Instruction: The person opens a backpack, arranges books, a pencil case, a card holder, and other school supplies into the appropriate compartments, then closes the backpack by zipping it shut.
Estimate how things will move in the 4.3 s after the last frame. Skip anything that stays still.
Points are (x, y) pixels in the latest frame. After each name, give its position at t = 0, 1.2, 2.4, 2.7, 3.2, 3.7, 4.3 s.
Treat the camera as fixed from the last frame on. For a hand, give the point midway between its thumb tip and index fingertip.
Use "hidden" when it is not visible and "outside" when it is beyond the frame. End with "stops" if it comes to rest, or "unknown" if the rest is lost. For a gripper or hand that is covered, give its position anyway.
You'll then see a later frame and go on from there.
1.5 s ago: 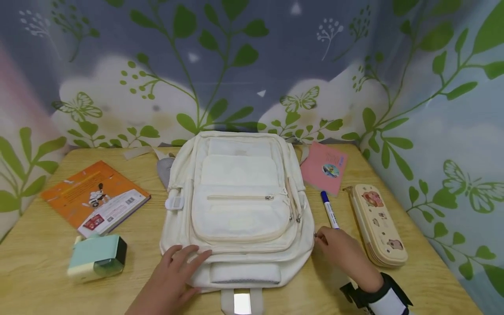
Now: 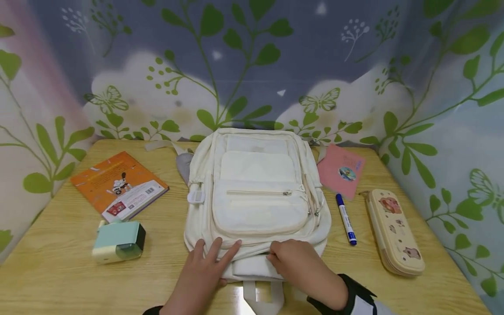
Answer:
left hand: (235, 258) (266, 248) (220, 252) (196, 238) (182, 226) (183, 188) (233, 186)
right hand: (272, 254) (268, 243) (271, 240) (275, 239) (279, 237) (282, 238) (284, 208)

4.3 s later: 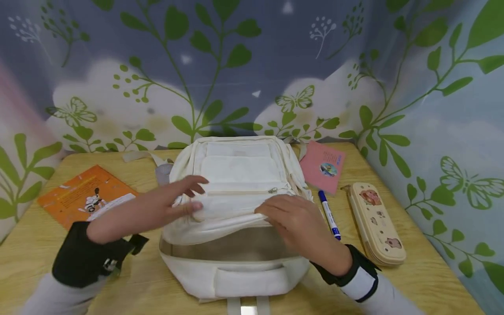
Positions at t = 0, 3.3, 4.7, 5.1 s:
white backpack: (240, 213) (239, 214) (245, 177) (243, 204)
pink book: (322, 166) hidden (255, 254) (245, 221)
left hand: (209, 192) (217, 212) (220, 163) (219, 162)

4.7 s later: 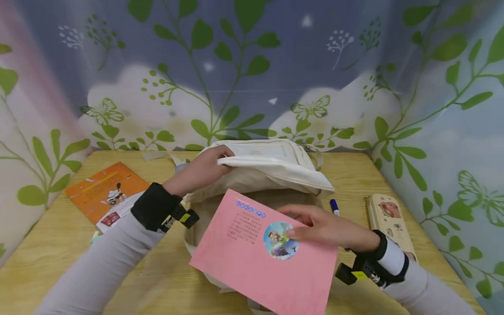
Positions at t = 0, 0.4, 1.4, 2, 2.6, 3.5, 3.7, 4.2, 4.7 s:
white backpack: (260, 179) (257, 205) (257, 207) (256, 207) (256, 211) stops
pink book: (266, 254) (257, 223) (238, 209) (235, 209) (239, 213) stops
orange book: (109, 194) (109, 194) (109, 194) (109, 194) (109, 194) (109, 194) (99, 192) (99, 191) (95, 186)
left hand: (237, 165) (237, 163) (243, 183) (240, 178) (244, 200) unknown
right hand: (279, 217) (270, 206) (241, 186) (241, 212) (280, 204) (281, 211) stops

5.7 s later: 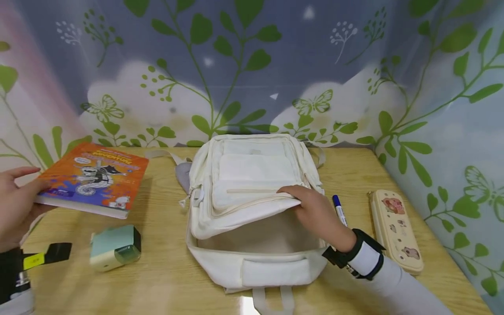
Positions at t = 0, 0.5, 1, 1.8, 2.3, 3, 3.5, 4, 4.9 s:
white backpack: (256, 210) (262, 209) (250, 182) (247, 200) stops
orange book: (94, 179) (151, 204) (236, 270) (267, 204) (268, 203) (269, 203) hidden hidden hidden
left hand: (57, 169) (98, 175) (192, 227) (255, 185) unknown
right hand: (282, 195) (271, 175) (268, 162) (269, 170) (268, 177) (270, 180) (275, 219) (248, 211) (226, 197)

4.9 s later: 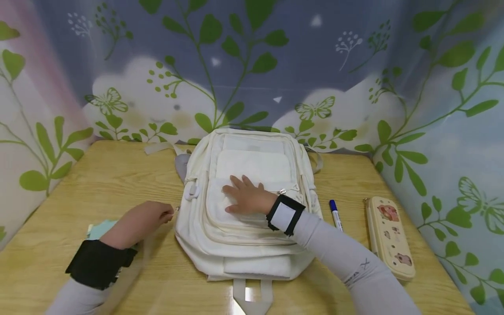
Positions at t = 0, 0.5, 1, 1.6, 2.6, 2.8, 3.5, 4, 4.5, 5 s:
white backpack: (247, 203) (249, 202) (254, 204) stops
left hand: (175, 215) (176, 252) (225, 269) (215, 263) (224, 268) (227, 270) (231, 247) stops
right hand: (226, 196) (226, 196) (227, 195) (229, 231) (231, 272) (229, 267) (230, 270) (246, 261) (278, 259) (322, 238)

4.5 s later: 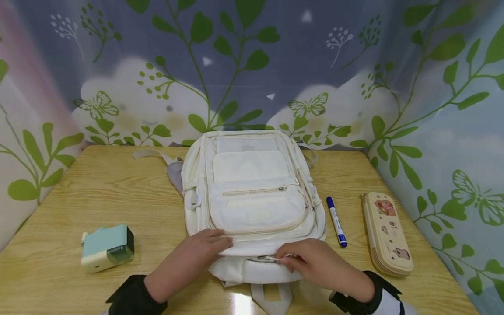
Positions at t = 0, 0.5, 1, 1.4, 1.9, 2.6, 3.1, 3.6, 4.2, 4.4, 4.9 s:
left hand: (228, 245) (226, 248) (222, 252) (218, 254) (226, 246) (253, 199) (252, 199) unknown
right hand: (276, 257) (320, 235) (323, 202) (311, 185) (311, 186) (310, 206) (318, 217) (314, 243) (259, 253) (248, 257) (254, 246)

